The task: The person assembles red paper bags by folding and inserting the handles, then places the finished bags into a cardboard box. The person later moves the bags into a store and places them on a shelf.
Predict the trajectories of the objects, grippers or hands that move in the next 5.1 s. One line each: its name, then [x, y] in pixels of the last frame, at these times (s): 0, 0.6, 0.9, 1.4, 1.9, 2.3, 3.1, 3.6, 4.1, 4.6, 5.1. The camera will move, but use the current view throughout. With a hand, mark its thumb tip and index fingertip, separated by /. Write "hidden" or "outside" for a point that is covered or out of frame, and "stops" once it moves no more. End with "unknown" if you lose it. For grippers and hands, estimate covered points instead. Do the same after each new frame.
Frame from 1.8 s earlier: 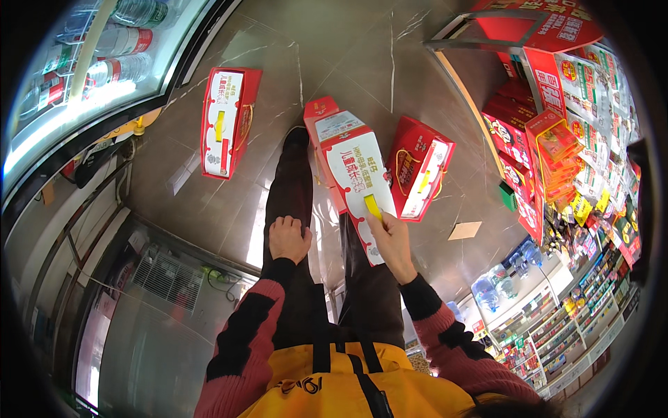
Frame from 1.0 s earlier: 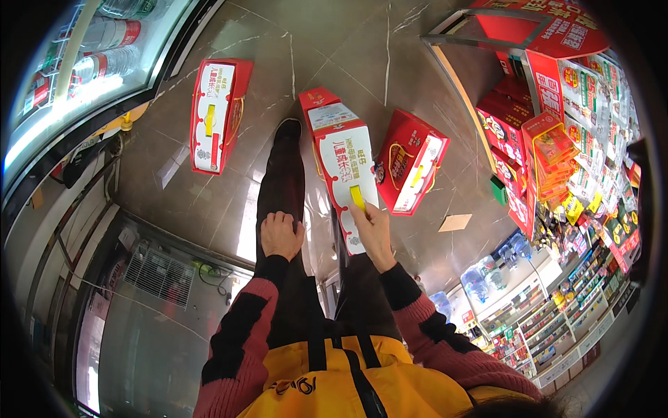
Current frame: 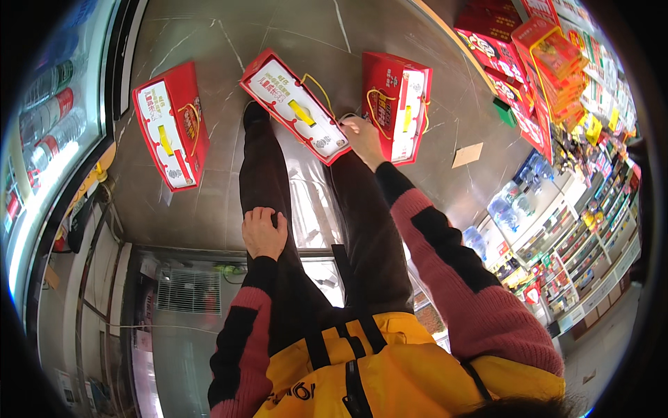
white milk carton with yellow handle: [299, 109] [289, 112] [281, 113] [280, 115] [277, 108] [282, 116] [363, 59] [431, 13] outside outside outside
red gift bag with yellow cord handles: [300, 104] [351, 102] [335, 98] [331, 99] [346, 103] [337, 104] [450, 67] [496, 21] [506, 10] outside outside
left hand: [279, 215]/[273, 214] [285, 196]/[281, 195] [273, 140]/[288, 148] [260, 135]/[264, 137] [297, 118]/[300, 122] [280, 118]/[282, 127] [421, 124]/[408, 135] [484, 52]/[477, 51] [487, 17]/[481, 5] outside [343, 7]/outside
right hand: [346, 127]/[343, 122] [349, 138]/[347, 137] [323, 122]/[323, 124] [314, 116]/[318, 108] [324, 141]/[321, 141] [314, 159]/[312, 161] [335, 134]/[305, 123] [379, 82]/[365, 62] [451, 41]/[439, 20] [488, 23]/[475, 12] outside

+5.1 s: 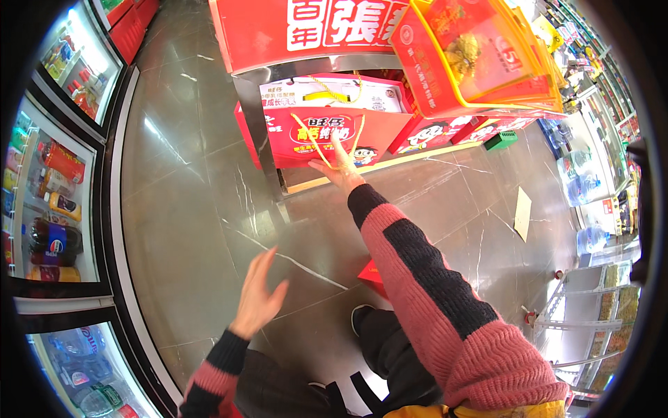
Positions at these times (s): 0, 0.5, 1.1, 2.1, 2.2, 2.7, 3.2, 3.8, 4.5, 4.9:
red gift bag with yellow cord handles: [324, 125] [323, 106] [317, 94] stops
red gift bag with yellow cord handles: [373, 276] [373, 276] [373, 276] [437, 294] [433, 295] [404, 233] [350, 150] [356, 130] [332, 121] [325, 112]
left hand: [282, 285]/[274, 249] [247, 357]/[227, 333] [248, 343]/[242, 326] [454, 343]/[457, 330] [425, 326]/[423, 328] [400, 254]/[402, 240] [357, 149]/[350, 144] [357, 130]/[340, 111] [280, 319]/[270, 298] [260, 323]/[250, 305]
right hand: [332, 133]/[326, 137] [332, 99]/[326, 101] [358, 132]/[359, 122] [451, 326]/[453, 319] [474, 316]/[472, 315] [454, 255]/[472, 261] [353, 129]/[371, 128] [398, 150]/[420, 140] [329, 115]/[329, 115] [322, 105]/[327, 100]

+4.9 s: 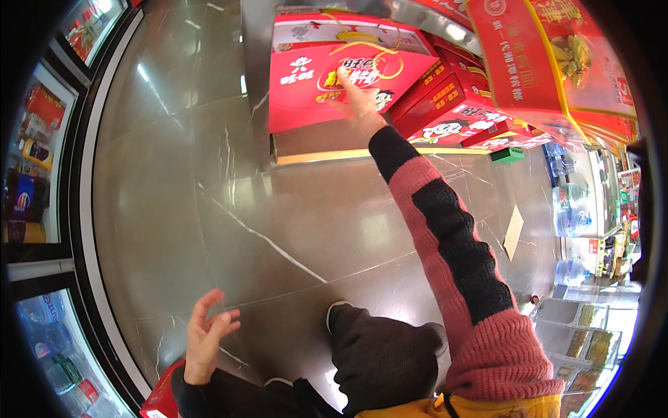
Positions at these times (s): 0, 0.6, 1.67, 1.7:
red gift bag with yellow cord handles: [344, 75] [335, 98] stops
red gift bag with yellow cord handles: [162, 394] [162, 394] outside outside
left hand: [226, 315]/[216, 291] outside outside outside
right hand: [338, 70]/[343, 67] [224, 230]/[224, 226] outside outside

